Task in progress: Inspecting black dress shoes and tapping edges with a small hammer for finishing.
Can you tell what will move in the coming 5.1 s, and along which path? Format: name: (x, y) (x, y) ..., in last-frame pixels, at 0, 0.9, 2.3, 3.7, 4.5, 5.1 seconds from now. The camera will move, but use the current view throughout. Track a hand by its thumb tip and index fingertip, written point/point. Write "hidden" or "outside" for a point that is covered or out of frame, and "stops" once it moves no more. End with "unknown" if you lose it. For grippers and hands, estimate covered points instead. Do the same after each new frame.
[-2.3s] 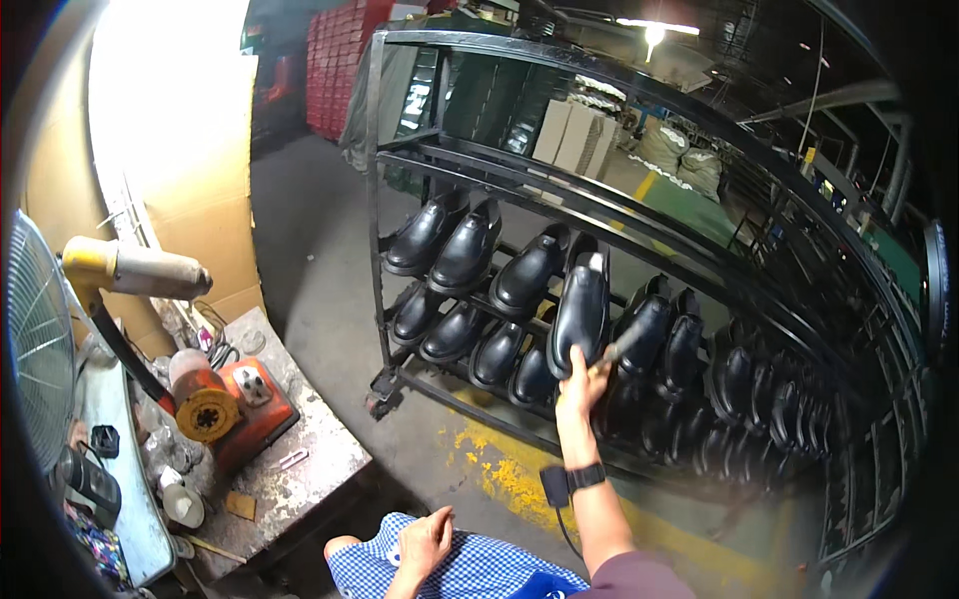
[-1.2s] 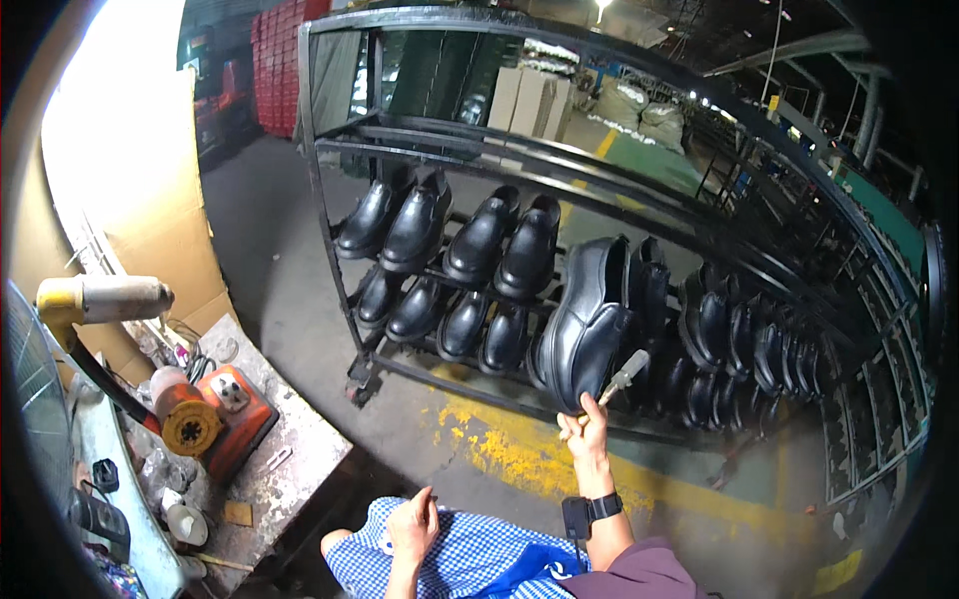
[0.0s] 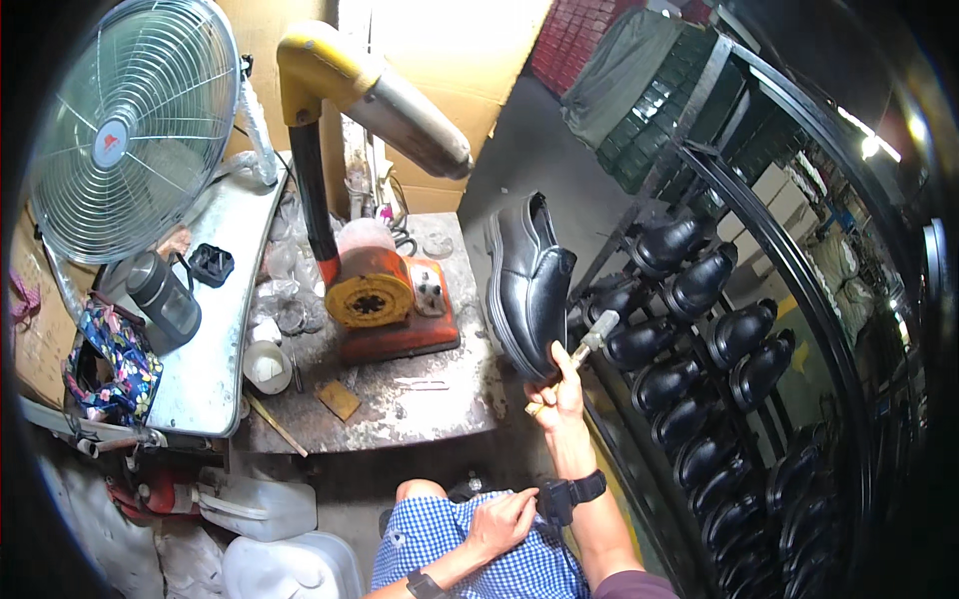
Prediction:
small hammer: (592, 341) (545, 257) (626, 333) (778, 498) (787, 522) (712, 544)
black dress shoe: (527, 288) (467, 229) (515, 305) (777, 446) (778, 422) (778, 422)
black dress shoe: (794, 472) (794, 472) (794, 472) (794, 472) (794, 471) (697, 465)
left hand: (530, 500)/(531, 491) (517, 499)/(516, 491) (509, 492)/(512, 485) (545, 505)/(554, 493) (541, 507)/(551, 499) (603, 535)/(592, 477)
right hand: (558, 344)/(549, 364) (501, 272)/(502, 270) (562, 368)/(576, 334) (755, 484)/(760, 487) (777, 498)/(771, 506) (667, 556)/(683, 519)

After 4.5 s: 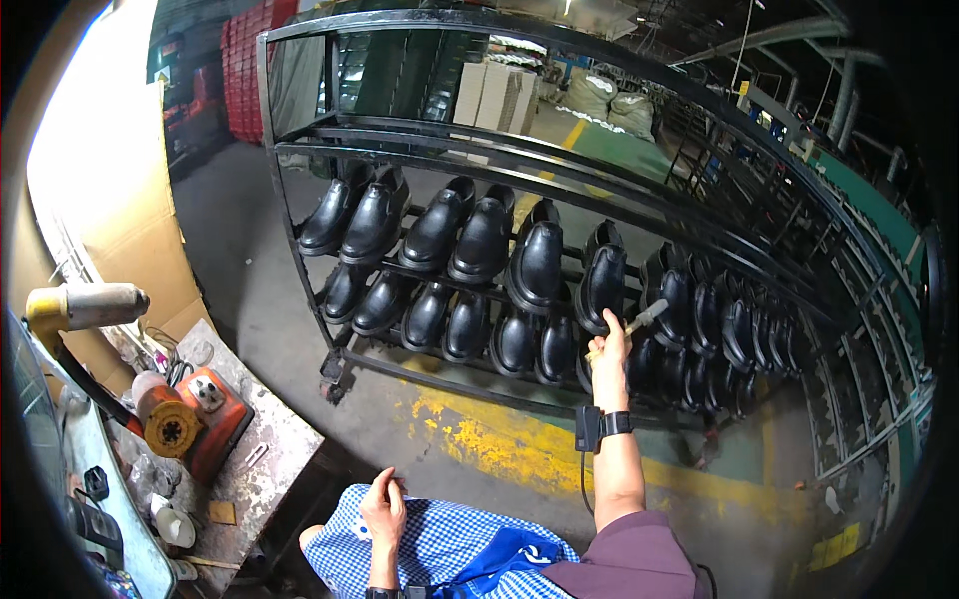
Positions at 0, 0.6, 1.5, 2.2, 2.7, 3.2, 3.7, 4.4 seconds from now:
small hammer: (643, 319) (551, 404) (422, 426) (352, 399) (262, 325) (255, 305) (225, 307) (202, 295)
black dress shoe: (601, 280) (448, 362) (329, 437) (266, 401) (200, 341) (191, 330) (176, 333) (169, 323)
left hand: (391, 483)/(392, 471) (431, 471)/(378, 436) (368, 459)/(342, 447) (353, 482)/(334, 468) (361, 487)/(348, 475) (355, 491)/(347, 479) (351, 492)/(344, 479) (347, 494)/(340, 482)
right hand: (607, 312)/(613, 321) (505, 447)/(505, 405) (394, 472)/(403, 441) (326, 431)/(333, 406) (246, 361)/(253, 338) (232, 348)/(236, 319) (210, 345)/(217, 320) (199, 333)/(203, 300)

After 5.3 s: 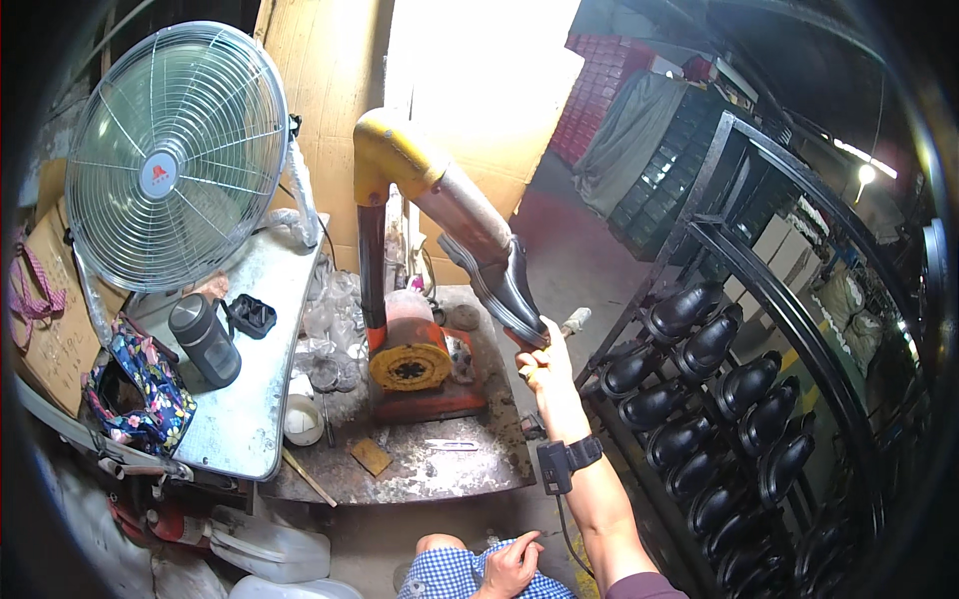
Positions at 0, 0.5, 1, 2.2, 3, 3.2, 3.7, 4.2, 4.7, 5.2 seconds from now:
small hammer: (572, 325) (616, 416) (622, 486) (513, 543) (504, 556) (496, 574) (494, 572) (491, 569) (623, 479) (544, 525)
black dress shoe: (499, 288) (529, 377) (506, 531) (464, 556) (475, 556) (477, 556) (480, 558) (470, 547) (460, 540) (451, 550)
left hand: (533, 546)/(537, 534) (527, 543)/(530, 530) (450, 525)/(459, 532) (437, 553)/(476, 539) (452, 552)/(483, 555) (446, 551)/(480, 546) (452, 560)/(481, 551) (439, 563)/(456, 554) (391, 554)/(423, 540) (389, 564)/(413, 559)
right hand: (545, 319)/(537, 327) (589, 430)/(583, 437) (583, 539)/(575, 497) (545, 565)/(536, 545) (540, 572)/(531, 554) (526, 590)/(512, 575) (528, 590)/(514, 576) (533, 591)/(515, 576) (615, 522)/(628, 496) (562, 557)/(566, 532)

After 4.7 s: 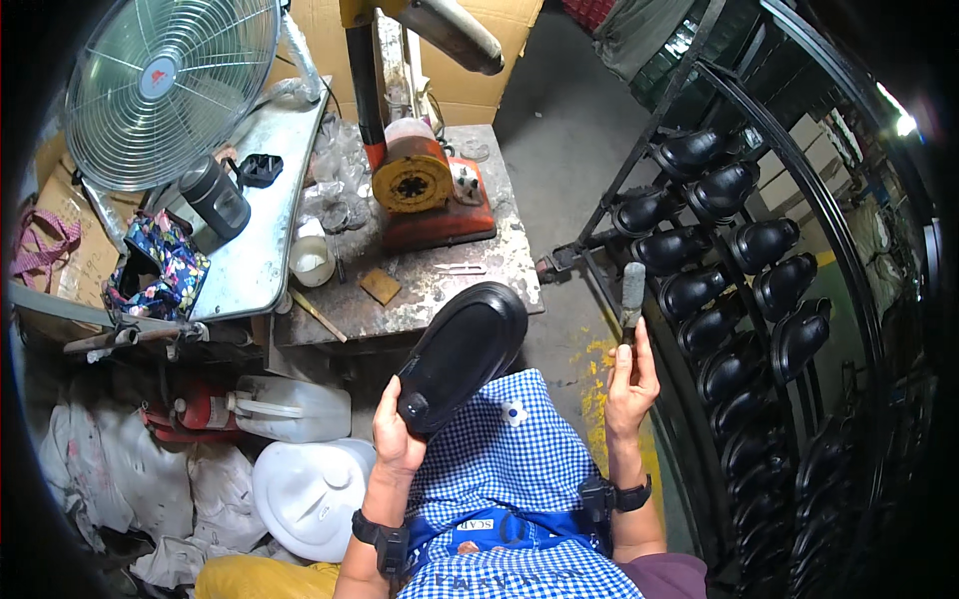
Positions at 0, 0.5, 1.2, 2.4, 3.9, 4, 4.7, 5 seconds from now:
small hammer: (631, 301) (544, 336) (504, 356) (780, 496) (742, 479) (739, 468) (660, 323) (616, 239)
black dress shoe: (458, 353) (449, 365) (452, 366) (801, 437) (813, 388) stops
black dress shoe: hidden hidden hidden (828, 459) (727, 390) (720, 380) (615, 241) (558, 165)
left hand: (392, 377)/(425, 361) (389, 388)/(414, 381) (391, 383)/(431, 368) (612, 421)/(613, 418) (590, 422)/(587, 415) (591, 422)/(590, 416) (558, 404)/(563, 401) (552, 410)/(553, 407)
right hand: (621, 351)/(636, 323) (564, 379)/(567, 346) (542, 397)/(529, 372) (770, 469)/(776, 471) (721, 484)/(706, 481) (717, 474)/(702, 471) (638, 319)/(612, 318) (589, 233)/(574, 233)

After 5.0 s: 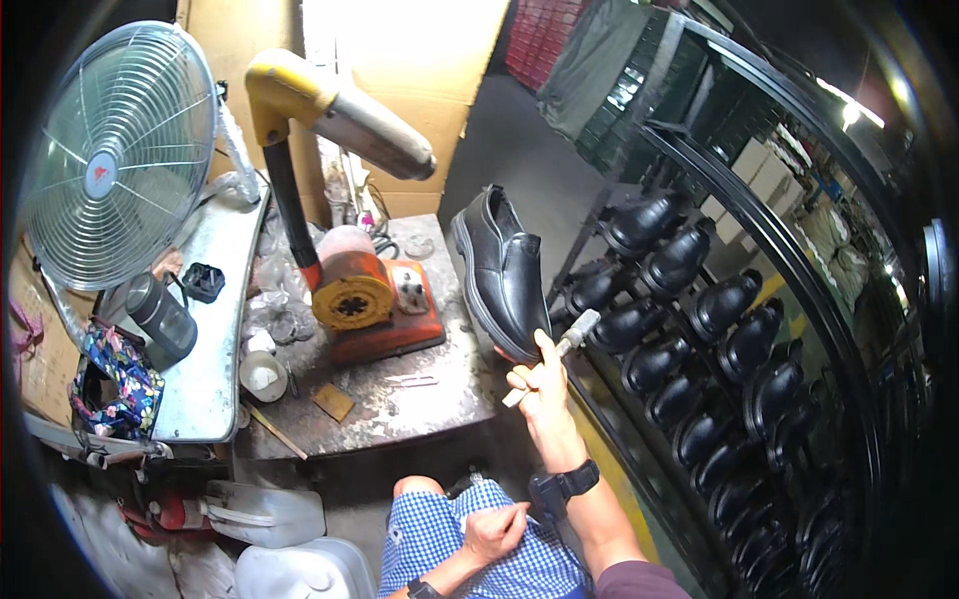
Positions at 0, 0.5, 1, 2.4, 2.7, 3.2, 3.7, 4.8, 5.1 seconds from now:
small hammer: (571, 338) (517, 264) (542, 306) (517, 212) (533, 221) (645, 426) (676, 511) (766, 578) (812, 509)
black dress shoe: (502, 276) (452, 212) (458, 263) (449, 202) (457, 211) (541, 395) (573, 524) (801, 517) (819, 474)
left hand: (522, 513)/(522, 509) (513, 513)/(517, 510) (513, 514)/(518, 511) (505, 511)/(509, 508) (506, 512)/(510, 506) (463, 476)/(476, 468) (462, 468)/(485, 465) (567, 510)/(573, 505) (568, 512)/(573, 506)
right hand: (542, 337)/(526, 338) (484, 263)/(477, 255) (505, 321)/(517, 316) (489, 236)/(519, 211) (501, 248)/(528, 230) (615, 445)/(617, 449) (635, 546)/(645, 510) (769, 551)/(764, 554) (803, 498)/(793, 502)

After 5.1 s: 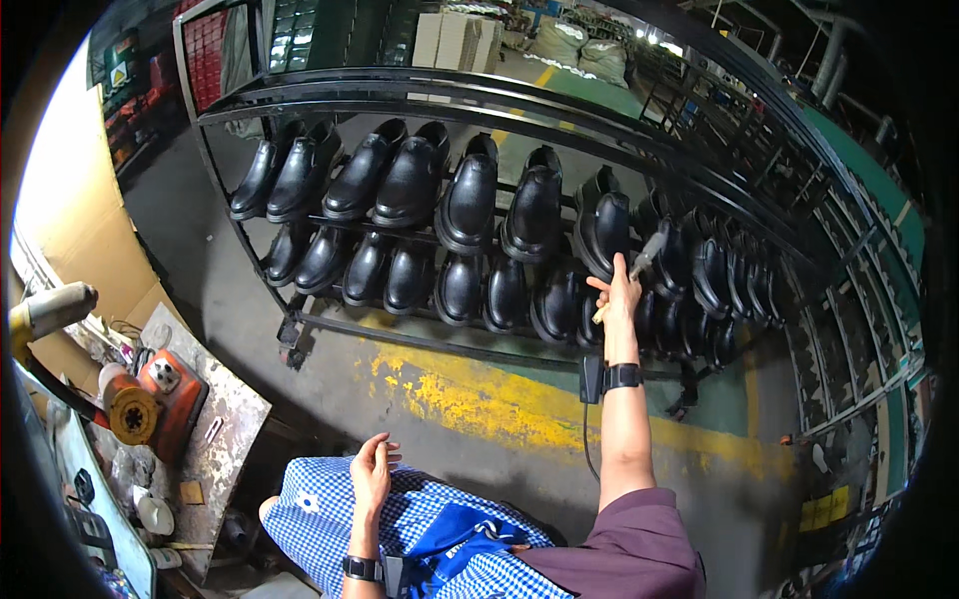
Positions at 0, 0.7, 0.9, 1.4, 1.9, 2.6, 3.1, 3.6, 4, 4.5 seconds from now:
small hammer: (646, 256) (701, 289) (693, 317) (568, 360) (416, 361) (307, 370) (312, 389) (356, 417) (353, 384) (203, 287)
black dress shoe: (667, 252) (662, 246) (659, 263) (509, 297) (304, 347) (214, 374) (216, 394) (244, 421) (248, 399) (158, 327)
left hand: (381, 443)/(386, 435) (386, 444)/(391, 435) (385, 444)/(389, 435) (390, 447)/(394, 438) (320, 458)/(326, 444) (307, 467)/(304, 454) (278, 473)/(255, 462) (273, 450)/(270, 441) (264, 444)/(252, 433) (308, 462)/(288, 447)
right hand: (620, 255)/(619, 265) (677, 268)/(674, 287) (670, 297)/(661, 310) (554, 376)/(530, 382) (385, 385)/(385, 379) (279, 405)/(290, 363) (286, 415)/(296, 370) (334, 439)/(340, 382) (318, 409)/(328, 370) (198, 317)/(205, 283)

